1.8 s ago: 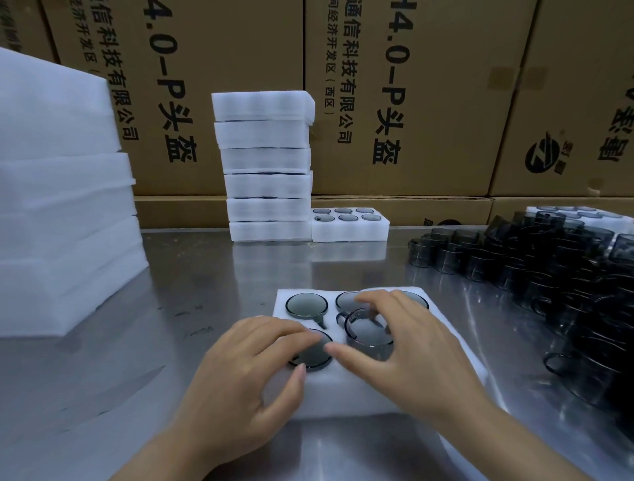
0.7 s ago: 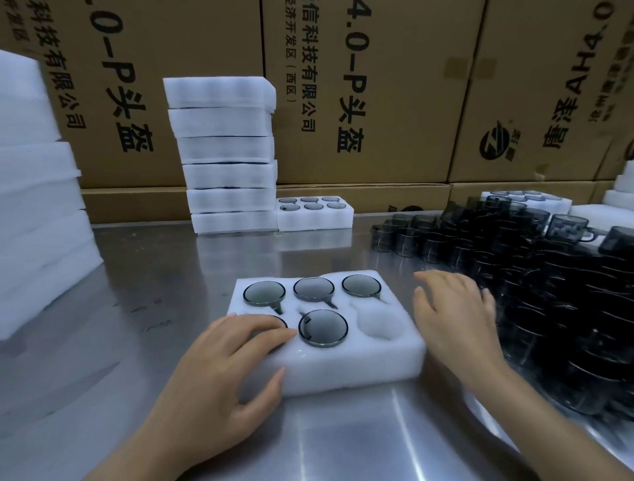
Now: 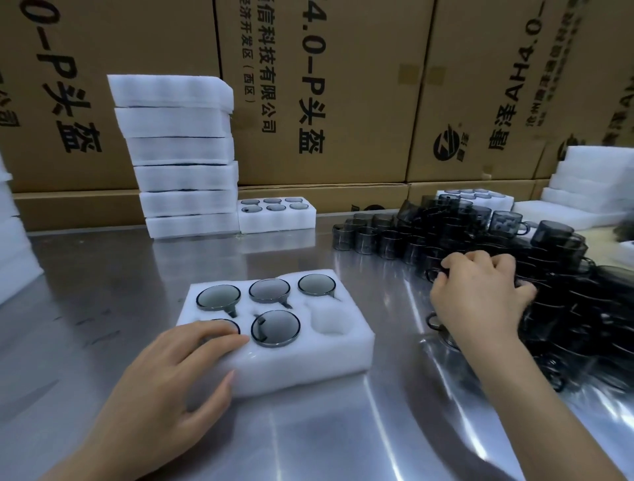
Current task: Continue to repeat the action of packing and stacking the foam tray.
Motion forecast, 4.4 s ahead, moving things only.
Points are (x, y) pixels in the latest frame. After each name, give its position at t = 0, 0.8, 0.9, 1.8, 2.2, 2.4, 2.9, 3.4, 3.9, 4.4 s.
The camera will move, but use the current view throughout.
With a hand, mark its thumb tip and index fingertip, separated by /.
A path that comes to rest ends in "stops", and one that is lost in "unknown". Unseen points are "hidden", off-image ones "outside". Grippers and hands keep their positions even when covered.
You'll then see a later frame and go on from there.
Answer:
white foam tray: (277, 327) (277, 327) (277, 327) (277, 327) (277, 327) (277, 327) (277, 327) (270, 315) (265, 255) (279, 197)
smoky glass mug: (275, 328) (275, 328) (275, 328) (275, 328) (275, 328) (275, 328) (275, 328) (266, 310) (264, 251) (277, 189)
smoky glass mug: (474, 278) (475, 256) (444, 251) (325, 312) (331, 311) (331, 313) (331, 319) (318, 297) (302, 240) (305, 189)
left hand: (234, 367)/(244, 341) (234, 368)/(243, 341) (235, 366)/(245, 341) (230, 370)/(244, 341) (231, 369)/(244, 341) (231, 368)/(243, 339) (232, 369)/(244, 339) (213, 318)/(217, 298) (220, 263)/(206, 246) (210, 251)/(212, 240)
right hand: (449, 270)/(448, 262) (477, 261)/(459, 225) (446, 243)/(424, 213) (304, 288)/(315, 288) (318, 277)/(304, 254) (309, 298)/(302, 259) (307, 327)/(290, 292) (338, 285)/(320, 284) (259, 257)/(257, 262) (274, 190)/(280, 199)

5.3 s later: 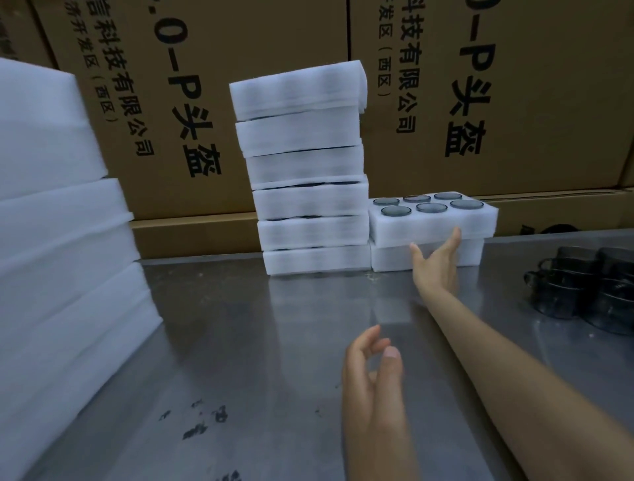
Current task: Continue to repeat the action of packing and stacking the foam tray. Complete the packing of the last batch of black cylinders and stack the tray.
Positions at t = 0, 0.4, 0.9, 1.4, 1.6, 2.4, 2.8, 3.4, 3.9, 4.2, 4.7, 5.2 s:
white foam tray: (38, 94) (38, 94) (38, 94) (38, 94) (38, 94) outside outside outside outside outside outside outside
left hand: (385, 341)/(385, 319) (390, 343)/(394, 322) (392, 345)/(395, 325) (403, 374)/(410, 362) outside outside outside outside outside outside outside outside
right hand: (416, 243)/(461, 230) (422, 257)/(446, 220) (422, 277)/(429, 251) (461, 377)/(448, 354) (476, 465)/(460, 462) outside outside outside outside outside outside outside

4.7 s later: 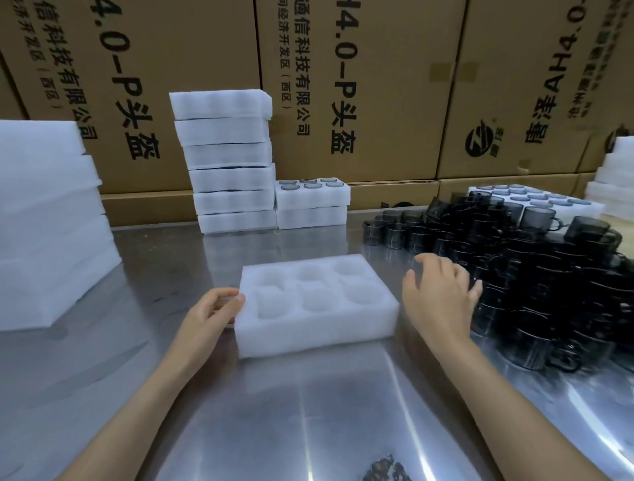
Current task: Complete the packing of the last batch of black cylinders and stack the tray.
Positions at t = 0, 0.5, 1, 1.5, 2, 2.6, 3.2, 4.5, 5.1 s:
smoky glass mug: hidden (518, 280) (516, 264) (355, 236) (272, 265) (273, 268) (274, 268) (274, 276) (276, 275)
left hand: (239, 295)/(243, 294) (238, 297)/(244, 296) (239, 296)/(243, 295) (242, 296)/(247, 296) (245, 295)/(251, 297) (244, 296)/(250, 296) (278, 301)/(281, 259) (266, 294)/(272, 269) (269, 303)/(275, 274)
right hand: (413, 274)/(418, 262) (491, 277)/(506, 261) (510, 278)/(522, 247) (363, 244)/(345, 234) (299, 264)/(275, 270) (297, 269)/(267, 273) (295, 266)/(281, 250) (288, 277)/(271, 266) (290, 284)/(282, 269)

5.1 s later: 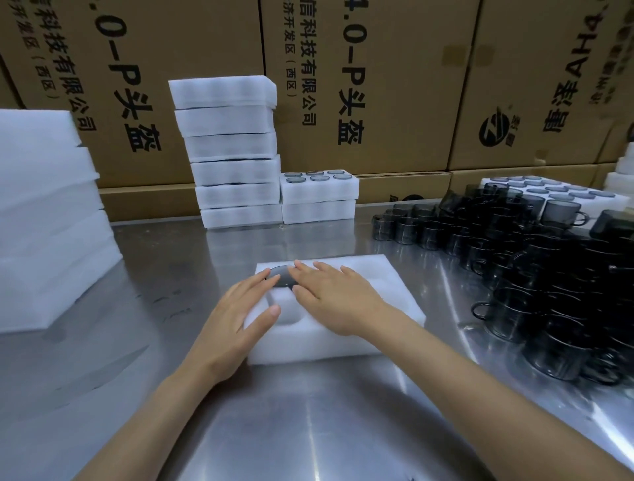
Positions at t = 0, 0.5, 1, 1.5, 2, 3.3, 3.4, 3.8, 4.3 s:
smoky glass mug: (509, 313) (509, 313) (458, 303) (443, 304) (407, 243) (324, 266) (324, 265) (325, 270) (326, 272)
left hand: (276, 307)/(282, 274) (273, 308)/(280, 276) (273, 310)/(280, 276) (269, 312)/(279, 277) (269, 313)/(279, 275) (282, 306)/(284, 268) (288, 296)/(291, 256) (325, 298)/(319, 248) (327, 299)/(328, 268)
right hand: (298, 285)/(289, 268) (408, 258)/(404, 246) (449, 281)/(430, 260) (433, 283)/(408, 268) (389, 245)/(414, 204) (348, 236)/(334, 229) (330, 257)/(323, 238) (333, 261)/(319, 243) (334, 272)/(325, 276)

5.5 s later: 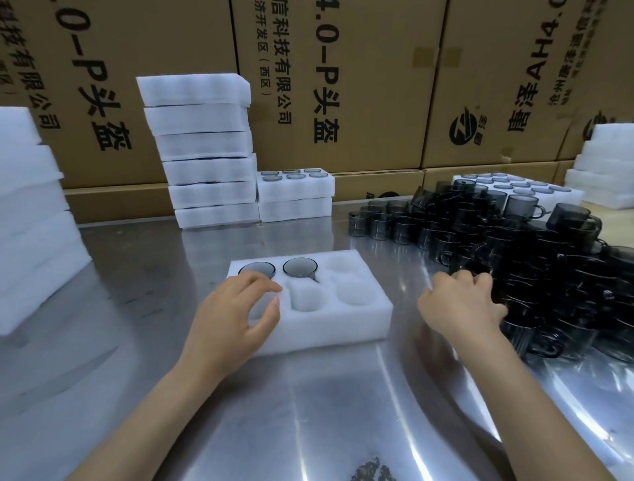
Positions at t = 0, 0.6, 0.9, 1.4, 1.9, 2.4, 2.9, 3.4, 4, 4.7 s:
smoky glass mug: (466, 303) (442, 302) (420, 304) (408, 270) (342, 251) (343, 256) (342, 256) (344, 257) (342, 263) (341, 263)
left hand: (275, 296)/(282, 293) (274, 296)/(281, 293) (275, 296)/(281, 292) (275, 296)/(281, 292) (274, 296)/(280, 293) (275, 296)/(282, 292) (276, 296)/(282, 292) (344, 285)/(336, 240) (344, 285)/(333, 277) (239, 288)/(254, 283)
right hand: (434, 284)/(434, 281) (433, 281)/(433, 269) (398, 275)/(427, 275) (389, 253)/(424, 256) (326, 236)/(347, 239) (321, 249)/(344, 250) (323, 218)/(351, 244) (365, 254)/(349, 233) (357, 265)/(345, 254) (474, 257)/(496, 235)

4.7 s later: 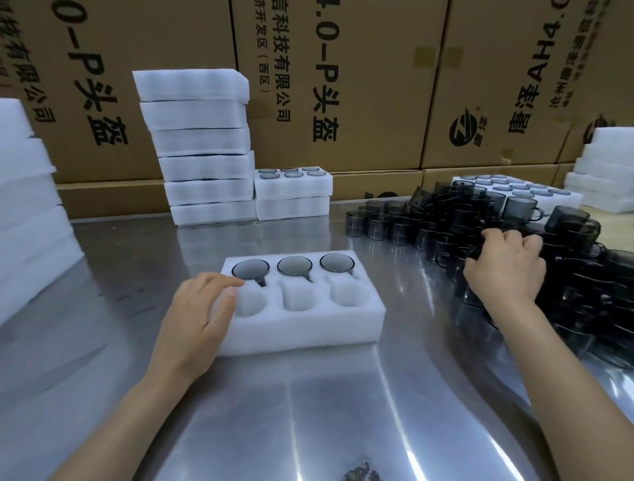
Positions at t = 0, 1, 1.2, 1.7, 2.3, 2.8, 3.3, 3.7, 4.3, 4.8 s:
smoky glass mug: (495, 263) (248, 277) (251, 278) (248, 285) (244, 289) (241, 292) (244, 295) (249, 303) stops
left hand: (230, 286)/(247, 281) (232, 295)/(243, 269) (230, 301)/(244, 271) (215, 283)/(229, 260) (208, 285)/(231, 269) (197, 272)/(232, 270) (223, 290)/(241, 256) (236, 309)/(250, 280) (198, 288)/(215, 280) (207, 296)/(227, 287)
right hand: (471, 259)/(493, 237) (227, 288)/(235, 265) (251, 271)/(233, 265) (213, 282)/(258, 261) (206, 289)/(237, 267) (204, 297)/(230, 268) (240, 311)/(243, 260) (243, 326)/(253, 283) (396, 264)/(412, 250) (398, 276)/(412, 264)

